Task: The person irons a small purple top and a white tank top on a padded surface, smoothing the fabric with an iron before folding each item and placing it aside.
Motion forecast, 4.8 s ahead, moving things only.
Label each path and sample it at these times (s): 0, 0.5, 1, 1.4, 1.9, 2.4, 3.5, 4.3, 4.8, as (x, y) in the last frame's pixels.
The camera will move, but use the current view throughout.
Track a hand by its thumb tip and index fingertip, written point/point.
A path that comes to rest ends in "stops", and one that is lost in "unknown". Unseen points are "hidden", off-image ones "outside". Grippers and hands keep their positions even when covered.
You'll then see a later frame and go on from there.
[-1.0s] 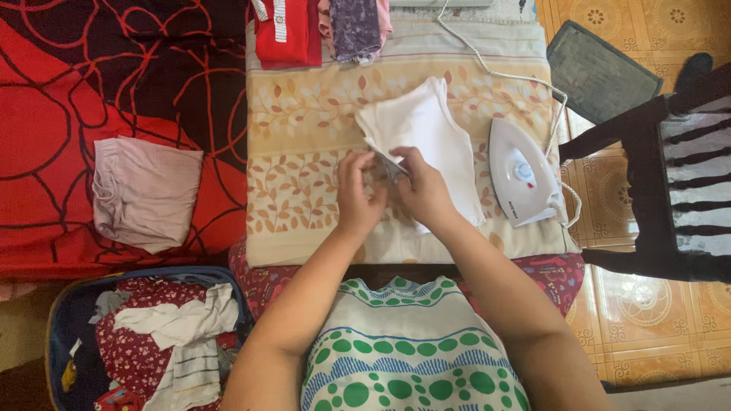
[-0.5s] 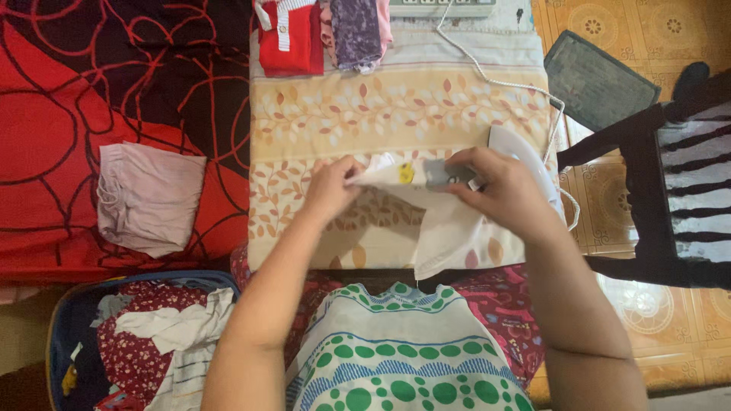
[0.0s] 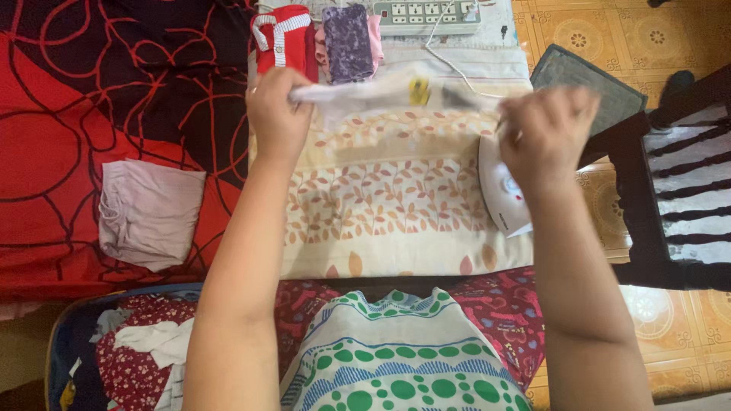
white tank top with cartoon print: (394, 97) (382, 171) (379, 187) (379, 178) (378, 175) (380, 175) (381, 194) stops
left hand: (310, 96)/(303, 92) (309, 217)/(312, 206) (304, 233)/(303, 228) (313, 216)/(308, 200) (365, 195)/(356, 193) (330, 156)/(322, 132) (354, 207)/(363, 194) (371, 209)/(368, 204) (378, 192)/(359, 165)
right hand: (513, 115)/(510, 114) (431, 254)/(427, 243) (456, 254)/(448, 245) (441, 192)/(453, 177) (438, 199)/(447, 179) (422, 152)/(434, 135) (438, 211)/(435, 201) (408, 208)/(405, 189) (400, 215)/(407, 182)

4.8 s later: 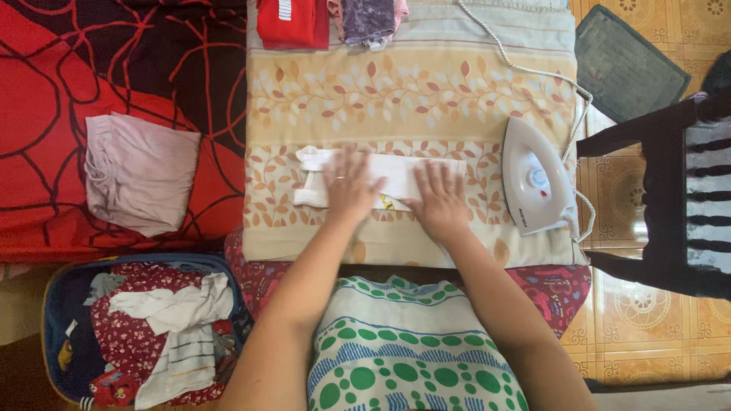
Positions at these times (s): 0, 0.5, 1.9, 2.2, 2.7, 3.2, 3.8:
white tank top with cartoon print: (386, 179) (381, 182) (369, 176) (366, 168) (377, 155) (384, 42) outside
left hand: (385, 178)/(365, 149) (397, 225)/(391, 180) (365, 191)/(355, 180) (350, 156)/(373, 162) (345, 132)/(369, 130) (405, 188)/(399, 139) (408, 184)/(401, 136)
right hand: (407, 204)/(416, 169) (445, 195)/(463, 168) (392, 185)/(413, 154) (384, 202)/(373, 184) (395, 170)/(398, 135) (390, 63)/(397, 17) (385, 10)/outside

